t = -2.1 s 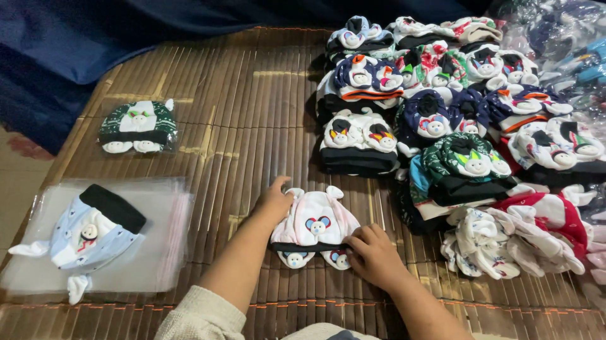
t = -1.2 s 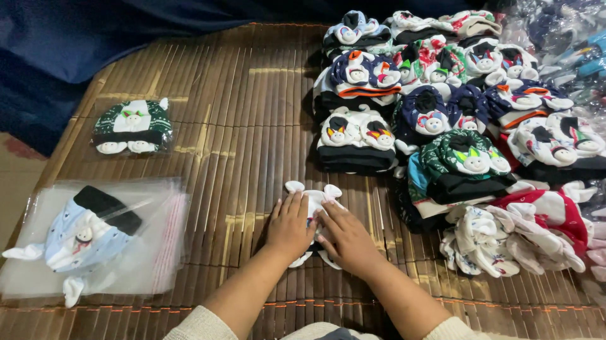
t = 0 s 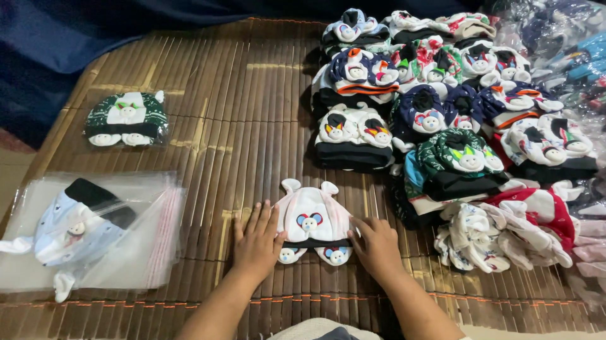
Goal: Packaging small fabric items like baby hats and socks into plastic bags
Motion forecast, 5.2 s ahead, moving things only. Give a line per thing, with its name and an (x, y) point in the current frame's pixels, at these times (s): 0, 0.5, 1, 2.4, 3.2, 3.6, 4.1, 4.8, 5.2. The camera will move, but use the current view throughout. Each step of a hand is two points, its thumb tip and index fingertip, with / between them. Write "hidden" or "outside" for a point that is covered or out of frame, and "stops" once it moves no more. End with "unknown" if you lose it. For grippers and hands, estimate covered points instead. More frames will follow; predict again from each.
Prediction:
left hand: (285, 232)/(277, 207) (273, 233)/(262, 232) (265, 240)/(265, 228) (265, 243)/(269, 235) (303, 226)/(305, 199) (315, 229)/(307, 200) (313, 238)/(300, 196) (301, 238)/(284, 205) (276, 227)/(265, 223)
right hand: (349, 234)/(351, 222) (352, 235)/(360, 238) (352, 243)/(351, 229) (358, 239)/(355, 234) (321, 214)/(318, 203) (316, 206)/(321, 184) (318, 229)/(316, 200) (339, 228)/(332, 207) (358, 225)/(363, 227)

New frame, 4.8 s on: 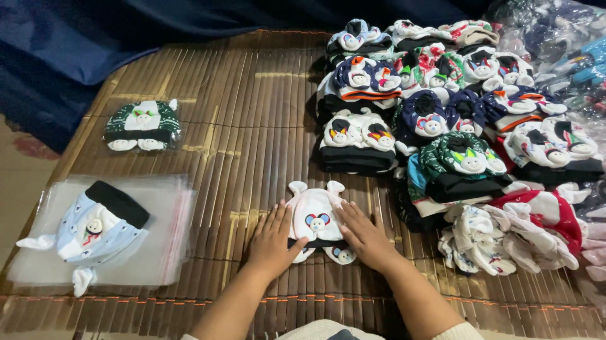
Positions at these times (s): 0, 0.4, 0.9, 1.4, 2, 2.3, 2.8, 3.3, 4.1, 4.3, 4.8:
white and pink baby hat with matching socks: (317, 223) (318, 221) (319, 224) (318, 225) (316, 224) (313, 227) (300, 235) (312, 230) stops
clear plastic bag: hidden hidden hidden hidden hidden hidden hidden (123, 233) (159, 241) (181, 237) (209, 222)
left hand: (305, 240)/(289, 207) (280, 229)/(270, 225) (277, 229)/(269, 232) (280, 234)/(272, 223) (312, 240)/(304, 210) (282, 238)/(269, 212) (173, 262)/(161, 253) (162, 257)/(156, 245) (157, 247)/(148, 228) (157, 246)/(145, 225) (178, 255)/(145, 225)
right hand: (342, 230)/(335, 209) (362, 228)/(367, 230) (363, 231)/(368, 233) (356, 234)/(367, 226) (325, 243)/(329, 214) (332, 243)/(332, 219) (326, 240)/(326, 228) (217, 271)/(203, 245) (212, 239)/(198, 237) (235, 226)/(216, 227) (270, 196)/(253, 193)

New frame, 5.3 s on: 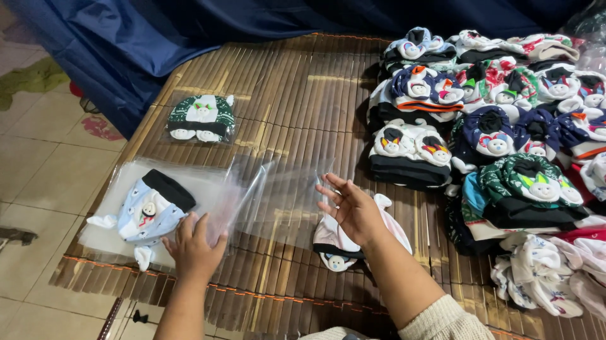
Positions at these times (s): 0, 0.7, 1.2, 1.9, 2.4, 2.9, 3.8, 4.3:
clear plastic bag: (275, 203) (286, 215) (303, 204) (330, 220) (334, 226) (341, 227) (322, 227) (302, 220)
light blue baby hat with black cuff: (151, 211) (149, 208) (147, 206) (41, 208) (203, 198) (171, 202) (165, 207) (165, 207)
left hand: (224, 234)/(208, 217) (181, 212)/(177, 214) (142, 215)/(141, 220) (57, 209)/(36, 201) (186, 213)/(180, 204) (181, 224)/(152, 212) (300, 236)/(290, 215) (285, 228)/(275, 205)
right hand: (349, 182)/(329, 178) (362, 189)/(341, 186) (382, 195)/(361, 193) (407, 219)/(386, 219) (418, 225)/(395, 227) (427, 227)/(405, 228) (388, 246)/(403, 241) (380, 246)/(401, 245)

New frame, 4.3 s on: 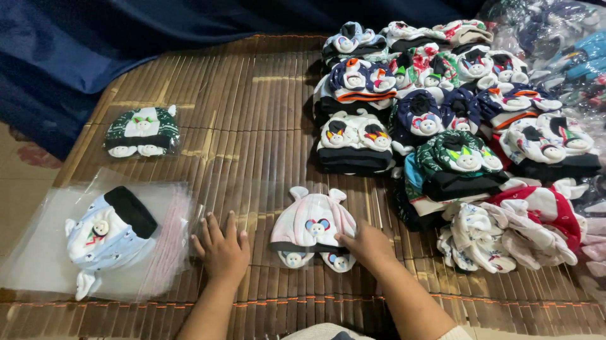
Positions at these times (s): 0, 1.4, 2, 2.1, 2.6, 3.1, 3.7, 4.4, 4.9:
white and pink baby hat with matching socks: (314, 229) (340, 218) (343, 217) (346, 217) (362, 203) (369, 204) (367, 203) (349, 236) (341, 245)
clear plastic bag: (260, 224) (259, 222) (254, 224) (255, 224) (257, 212) (270, 206) (263, 197) (252, 193) (253, 197)
left hand: (244, 235)/(231, 213) (252, 234)/(233, 210) (251, 233)/(232, 209) (250, 233)/(233, 210) (311, 245)/(298, 226) (305, 243)/(307, 231) (294, 243)/(299, 221) (279, 230)/(281, 215) (277, 224)/(275, 221)
right hand: (339, 238)/(359, 235) (323, 249)/(326, 226) (345, 258)/(345, 252) (336, 257)/(343, 247) (365, 245)/(364, 224) (369, 248)/(370, 223) (366, 248)/(368, 223) (373, 281)/(355, 255) (367, 288)/(351, 263)

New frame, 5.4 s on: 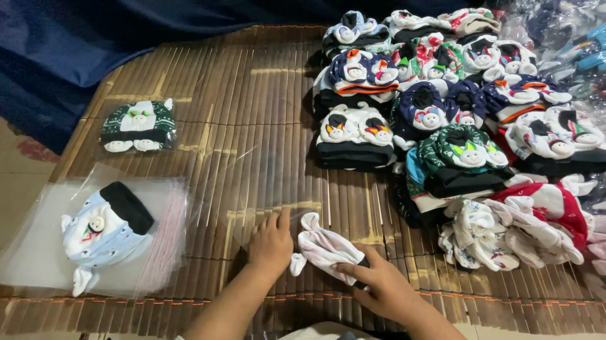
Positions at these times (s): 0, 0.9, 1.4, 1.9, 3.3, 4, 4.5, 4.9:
white and pink baby hat with matching socks: (329, 249) (344, 238) (332, 243) (330, 225) (308, 211) (310, 215) (310, 211) (308, 210)
clear plastic bag: (256, 195) (272, 189) (291, 197) (310, 202) (315, 221) stops
left hand: (285, 230)/(284, 210) (305, 242)/(312, 215) (319, 241)/(321, 228) (342, 267)/(345, 242) (363, 280)/(367, 245) (363, 280)/(370, 250) (360, 281)/(368, 252) (360, 284)/(369, 256)
right hand: (358, 290)/(337, 269) (363, 279)/(347, 250) (349, 286)/(353, 247) (346, 273)/(358, 244) (319, 241)/(330, 213) (312, 254)/(306, 234) (314, 250)/(301, 233) (310, 252)/(299, 239)

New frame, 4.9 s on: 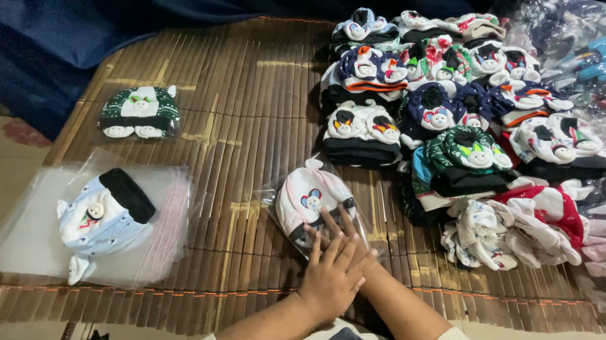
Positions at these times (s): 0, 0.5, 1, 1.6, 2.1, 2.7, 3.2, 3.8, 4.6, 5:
clear plastic bag: (321, 218) (322, 219) (322, 222) (323, 222) (319, 233) (317, 236) (314, 237) (315, 236) (317, 232) (317, 228)
left hand: (365, 277)/(375, 249) (363, 283)/(377, 257) (346, 299)/(349, 247) (283, 236)/(268, 216) (274, 232)/(269, 209) (313, 216)/(315, 186) (311, 218)/(311, 186) (312, 213)/(317, 189) (301, 251)/(302, 213) (302, 244)/(302, 212)
right hand: (313, 245)/(304, 231) (312, 255)/(300, 233) (344, 289)/(325, 268) (367, 210)/(367, 218) (367, 237)/(369, 241) (319, 209)/(317, 184) (315, 210)/(317, 184) (322, 210)/(322, 183) (345, 257)/(337, 217) (340, 248)/(337, 214)

